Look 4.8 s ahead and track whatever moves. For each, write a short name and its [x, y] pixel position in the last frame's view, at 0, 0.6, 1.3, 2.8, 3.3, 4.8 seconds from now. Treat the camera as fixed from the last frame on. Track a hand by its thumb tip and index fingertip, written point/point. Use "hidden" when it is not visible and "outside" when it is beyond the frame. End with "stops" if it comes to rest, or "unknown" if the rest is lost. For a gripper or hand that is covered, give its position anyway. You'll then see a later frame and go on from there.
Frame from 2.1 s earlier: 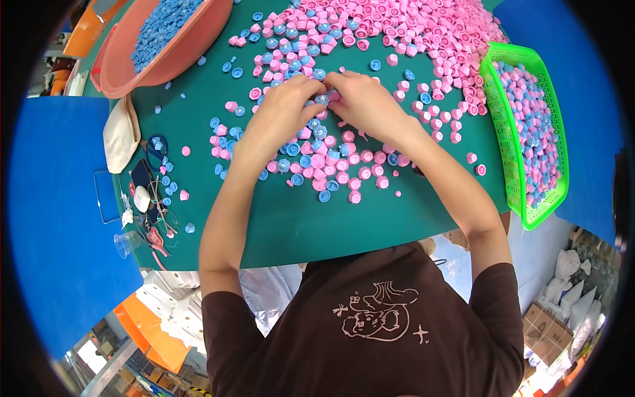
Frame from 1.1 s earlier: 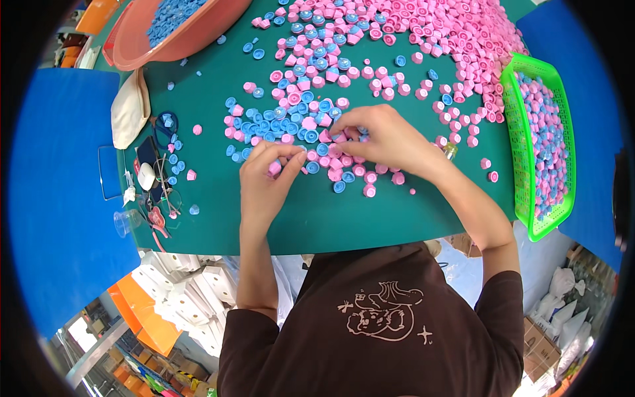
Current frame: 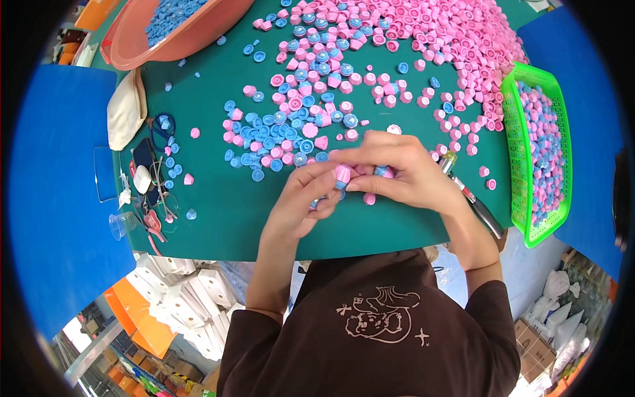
handful of pink and blue caps: [327, 191] [378, 197] [271, 165] [286, 68] [535, 130] hidden
handful of pink and blue caps: [382, 172] [419, 198] hidden [541, 123] hidden hidden
left hand: [325, 169]/[347, 171] [380, 177]/[400, 171] [286, 162]/[277, 145] [297, 74]/[290, 61] [535, 146]/[530, 122] [316, 31]/[308, 24]
right hand: [349, 190]/[336, 158] [383, 204]/[391, 167] [460, 149]/[460, 137] [529, 121]/[534, 117] [530, 195]/[530, 183] [438, 56]/[442, 53]

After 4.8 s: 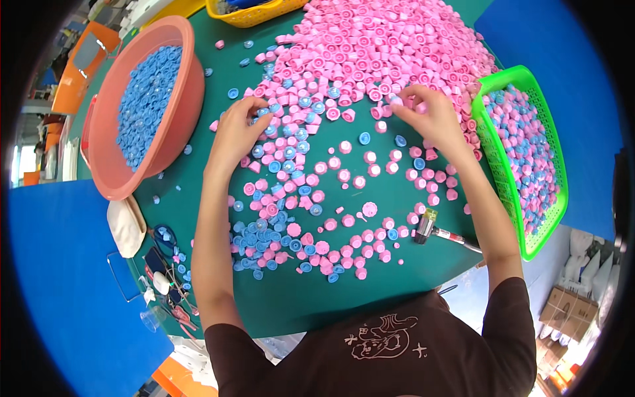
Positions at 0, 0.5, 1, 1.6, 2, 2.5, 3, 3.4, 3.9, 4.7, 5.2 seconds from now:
handful of pink and blue caps: [260, 113] [268, 113] [248, 122] [338, 183] hidden hidden hidden hidden hidden hidden hidden
handful of pink and blue caps: [396, 102] [334, 92] [321, 108] [383, 172] [475, 231] hidden hidden hidden hidden hidden hidden
handful of pink and blue caps: hidden hidden hidden hidden hidden hidden hidden [284, 169] [301, 159] [235, 155] [260, 133]
handful of pink and blue caps: hidden hidden hidden hidden hidden hidden hidden hidden [376, 111] [308, 102] [307, 117]
left hand: [271, 118]/[262, 109] [282, 111]/[269, 107] [255, 106]/[265, 110] [357, 180]/[356, 148] [460, 235]/[479, 213] [558, 164]/[546, 150] [301, 159]/[288, 144] [293, 170]/[286, 157] [304, 163]/[302, 148] [254, 149]/[250, 144] [275, 130]/[268, 119]
right hand: [398, 106]/[401, 98] [332, 94]/[337, 87] [321, 121]/[315, 106] [368, 175]/[346, 169] [487, 231]/[458, 203] [548, 171]/[551, 161] [350, 151]/[342, 133] [311, 158]/[301, 145] [344, 101]/[353, 94] [303, 107]/[304, 95] [302, 124]/[302, 111]

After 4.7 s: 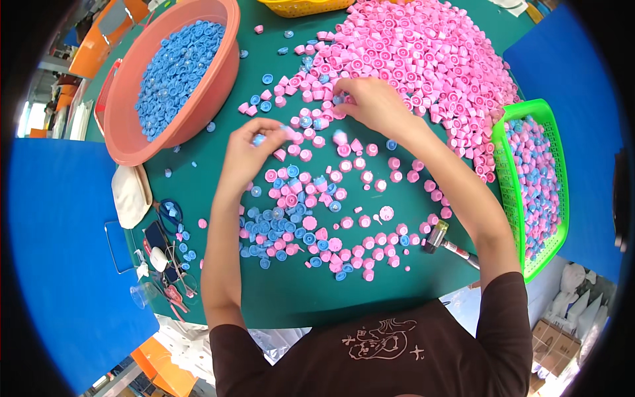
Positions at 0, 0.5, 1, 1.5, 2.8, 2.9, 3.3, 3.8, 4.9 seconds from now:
handful of pink and blue caps: [262, 139] [291, 122] [242, 157] [290, 180] [239, 201] [235, 202] [260, 171] [282, 172] [567, 205]
handful of pink and blue caps: [341, 100] [340, 114] [343, 118] [369, 115] [305, 172] [324, 183] [322, 200] [329, 227] hidden
left hand: [282, 136]/[278, 131] [306, 121]/[301, 110] [249, 128]/[267, 130] [297, 183]/[295, 168] [224, 176]/[250, 169] [215, 179]/[245, 169] [283, 169]/[281, 157] [288, 178]/[286, 162] [579, 194]/[571, 197]
right hand: [337, 104]/[339, 93] [334, 120]/[335, 108] [325, 124]/[324, 120] [358, 124]/[354, 111] [306, 190]/[305, 175] [311, 179]/[306, 172] [317, 213]/[321, 198] [324, 238]/[326, 221] [573, 213]/[570, 205]

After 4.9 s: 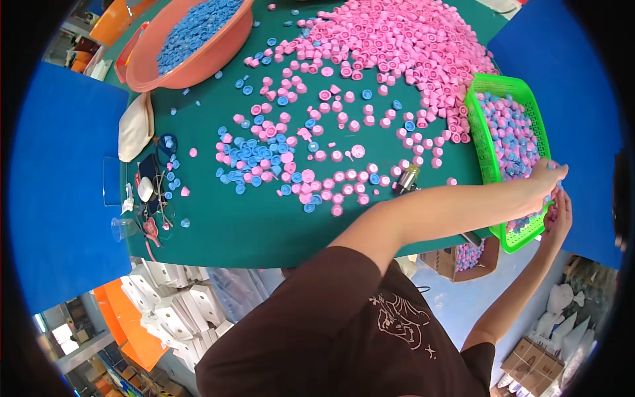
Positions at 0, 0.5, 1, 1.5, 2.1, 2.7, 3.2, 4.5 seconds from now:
pink and blue cap: hidden hidden [235, 129] [224, 133] [417, 121] hidden hidden hidden
pile of pink plastic caps: [402, 42] [402, 42] [402, 42] [402, 42] [402, 42] [402, 42] [402, 42] [414, 35]
left hand: [563, 167]/[555, 172] [413, 115]/[411, 108] [236, 133]/[228, 128] [228, 134]/[220, 132] [412, 127]/[415, 114] [568, 279]/[532, 369] [500, 223]/outside [367, 41]/[359, 25]
right hand: [560, 194]/[557, 188] [535, 183]/[546, 172] [521, 134]/[528, 126] [510, 162]/[512, 146] [542, 226]/[546, 216] [493, 229]/[499, 222] [466, 198]/[468, 188] [424, 41]/[442, 33]

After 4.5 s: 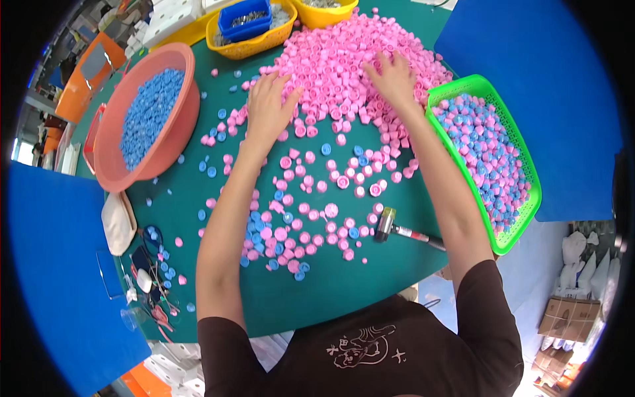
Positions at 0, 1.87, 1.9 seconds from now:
pile of pink plastic caps: [347, 69] [340, 117] [340, 119]
left hand: [303, 94]/[291, 79] [334, 247]/[318, 200] [334, 250]/[319, 203]
right hand: [360, 70]/[376, 54] [354, 166]/[349, 143] [356, 174]/[350, 150]

